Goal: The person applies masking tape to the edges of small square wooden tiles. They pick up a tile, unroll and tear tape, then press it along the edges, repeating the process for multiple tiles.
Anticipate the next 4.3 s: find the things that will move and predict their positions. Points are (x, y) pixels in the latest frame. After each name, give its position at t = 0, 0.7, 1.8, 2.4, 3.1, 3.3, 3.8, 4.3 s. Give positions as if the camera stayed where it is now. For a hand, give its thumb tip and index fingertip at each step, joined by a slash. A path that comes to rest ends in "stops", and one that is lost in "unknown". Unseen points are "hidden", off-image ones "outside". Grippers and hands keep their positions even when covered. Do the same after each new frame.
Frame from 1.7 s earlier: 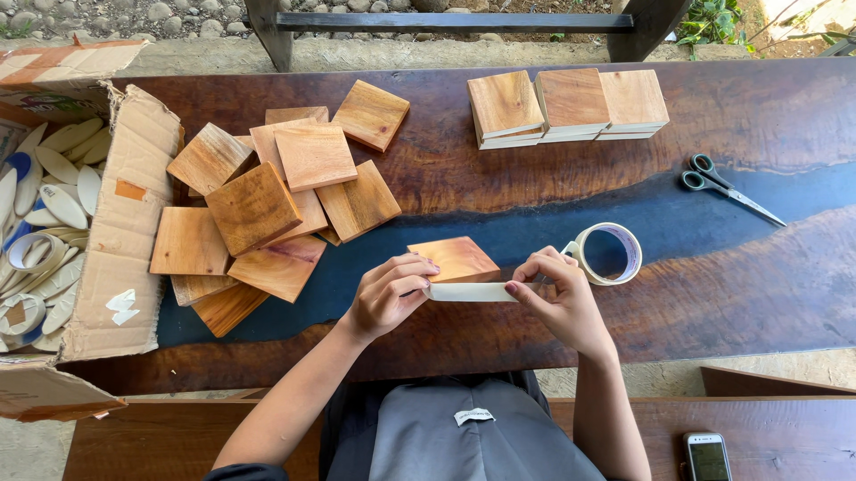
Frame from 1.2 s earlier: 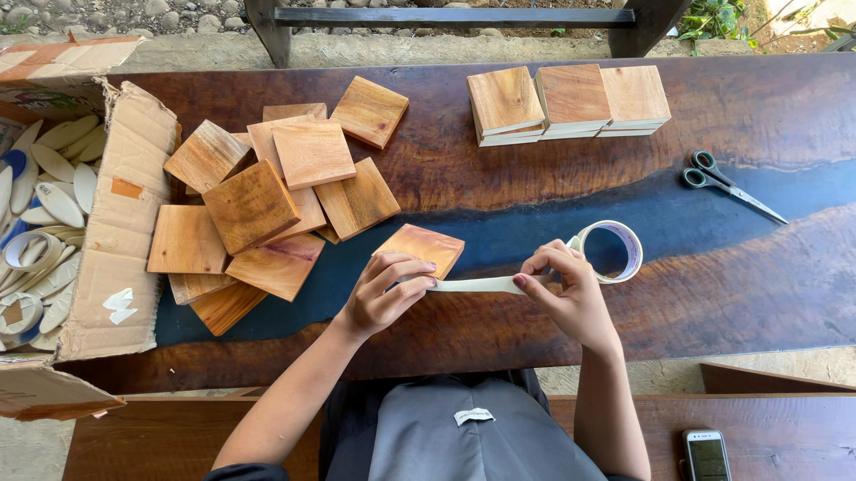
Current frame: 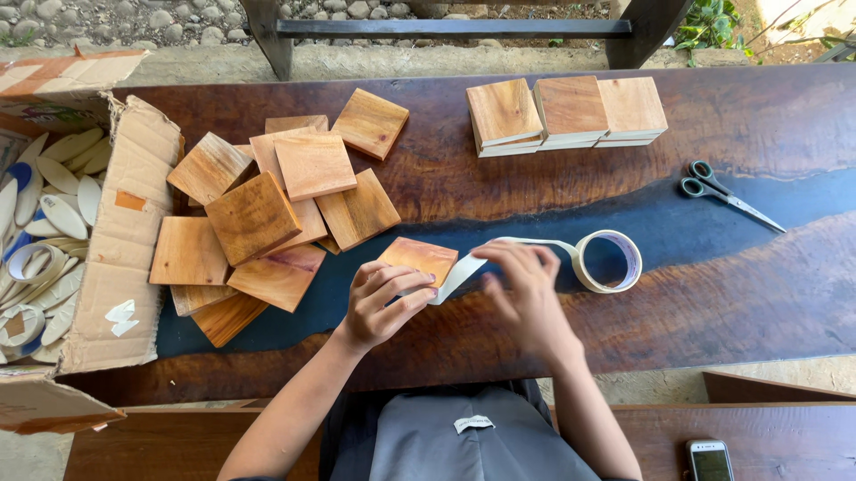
left hand: (433, 292)/(436, 294) (434, 292)/(437, 296) (433, 288)/(436, 294) (435, 290)/(438, 295) (432, 287)/(417, 303) (428, 286)/(417, 301) (426, 286)/(435, 292) (426, 286)/(435, 290)
right hand: (484, 276)/(476, 253) (444, 299)/(448, 280) (446, 296)/(447, 288) (444, 293)/(446, 295) stops

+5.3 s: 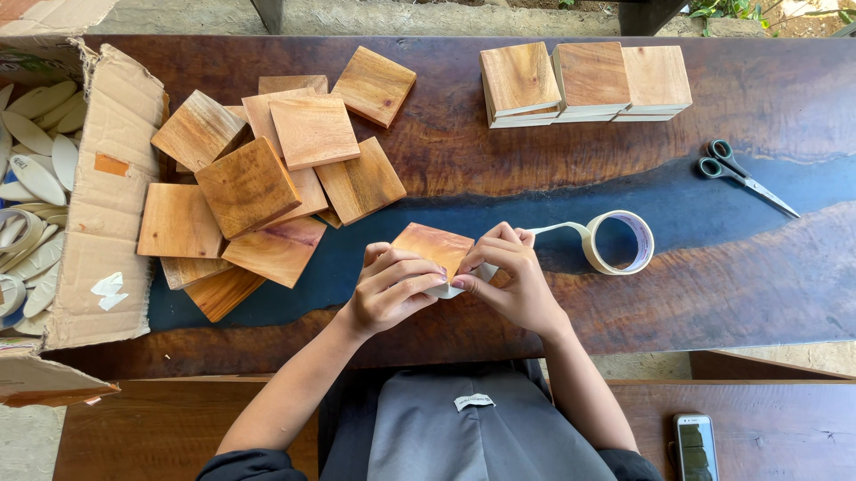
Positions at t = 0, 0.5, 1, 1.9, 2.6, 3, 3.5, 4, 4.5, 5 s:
square wooden tile: (431, 255) (431, 260) (433, 259) (433, 261) (433, 262) (432, 262) (433, 261) (433, 262) (454, 269) (458, 268)
left hand: (438, 272)/(445, 281) (436, 277)/(444, 285) (443, 281)/(442, 286) (444, 287)/(439, 289) (443, 286)/(440, 290) (443, 284)/(440, 288) (444, 289)/(439, 296) (442, 290)/(439, 300) (438, 281)/(435, 285) (426, 271)/(427, 263)
right hand: (449, 280)/(460, 280) (450, 281)/(462, 280) (457, 275)/(472, 273) (470, 262)/(478, 265) (468, 259)/(477, 261) (468, 257)/(477, 260) (478, 252)/(486, 255) (480, 250)/(485, 255) (493, 256)/(497, 259) (495, 255)/(500, 265)

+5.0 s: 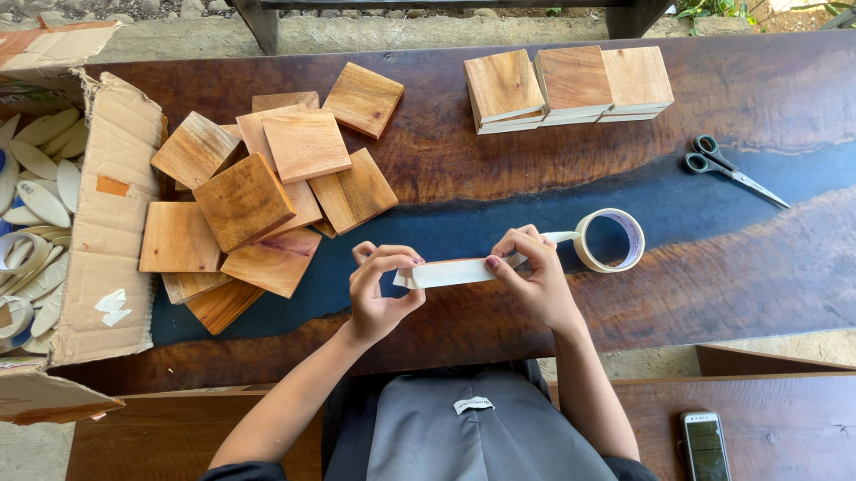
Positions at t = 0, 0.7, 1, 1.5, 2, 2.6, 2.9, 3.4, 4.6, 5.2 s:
square wooden tile: (449, 271) (435, 261) (439, 256) (438, 257) (437, 252) (437, 254) (436, 253) (436, 253) (458, 256) (460, 256)
left hand: (419, 275)/(419, 267) (408, 259)/(407, 243) (417, 266)/(421, 238) (436, 291)/(454, 249) (392, 270)/(387, 236) (424, 256)/(417, 235) (420, 257)/(407, 233) (410, 253)/(401, 237) (458, 253)/(467, 246) (452, 254)/(470, 247)
right hand: (486, 257)/(491, 266) (466, 259)/(477, 274) (469, 255)/(478, 270) (471, 252)/(480, 267) (472, 250)/(480, 264) (470, 249)/(478, 264) (468, 248)/(476, 261) (469, 248)/(477, 261) (482, 253)/(482, 264) (483, 252)/(481, 264)

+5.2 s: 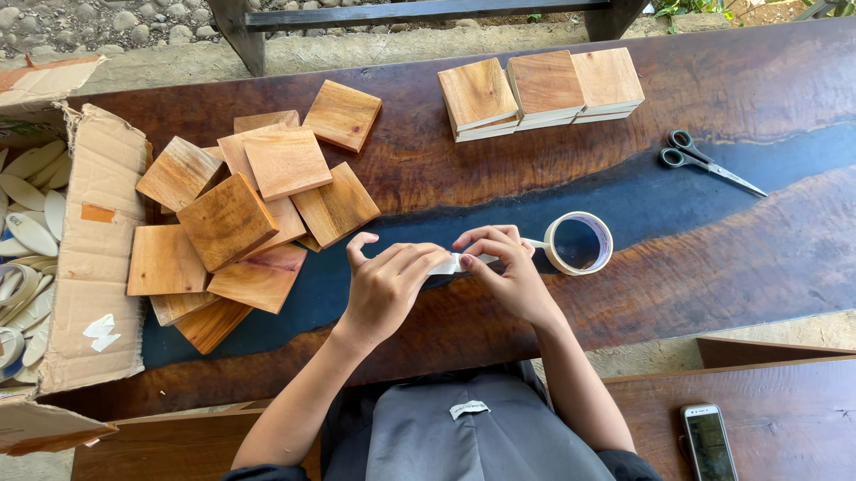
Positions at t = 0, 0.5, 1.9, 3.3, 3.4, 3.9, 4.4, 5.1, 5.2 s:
square wooden tile: (439, 263) (424, 249) (456, 203) (443, 221) (443, 222) (443, 219) stops
roll of masking tape: (578, 243) (570, 245) (542, 253) stops
left hand: (432, 261)/(446, 253) (432, 270)/(443, 276) (409, 227)/(362, 196) (397, 234)/(398, 204) (399, 236)/(397, 204) (408, 240)/(400, 199) (409, 242)/(397, 197) stops
right hand: (460, 258)/(460, 269) (457, 267)/(464, 268) (466, 248)/(479, 248) (460, 266)/(469, 263) (460, 268)/(471, 265) (459, 262)/(469, 261) stops

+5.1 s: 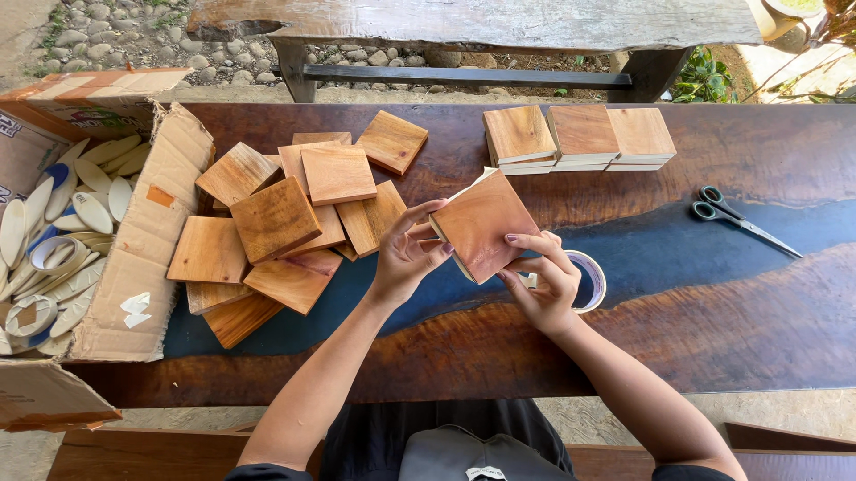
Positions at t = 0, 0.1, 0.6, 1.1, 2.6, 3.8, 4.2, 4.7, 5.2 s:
left hand: (451, 250)/(442, 204) (453, 253)/(442, 206) (461, 258)/(439, 202) (469, 266)/(432, 200) (472, 266)/(436, 194) (475, 283)/(435, 201) (470, 279)/(434, 208) (450, 249)/(437, 209) (448, 244)/(442, 214)

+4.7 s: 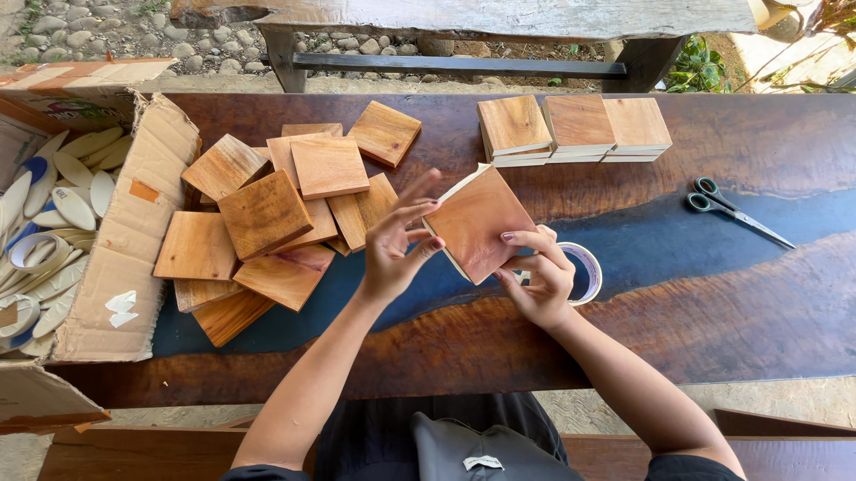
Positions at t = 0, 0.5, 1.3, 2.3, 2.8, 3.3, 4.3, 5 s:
square wooden tile: (479, 223) (475, 226) (470, 230) (456, 246) (464, 234) (479, 216) (475, 214) (471, 217)
left hand: (445, 243)/(431, 202) (443, 239)/(436, 207) (448, 276)/(439, 205) (455, 300)/(448, 200) (463, 285)/(427, 219) (472, 291)/(415, 215) (478, 265)/(443, 199) (476, 270)/(465, 260)
right hand: (492, 267)/(502, 267) (491, 269)/(499, 269) (485, 271)/(493, 273) (475, 284)/(484, 287) (483, 274)/(490, 276) (491, 259)/(498, 260) stops

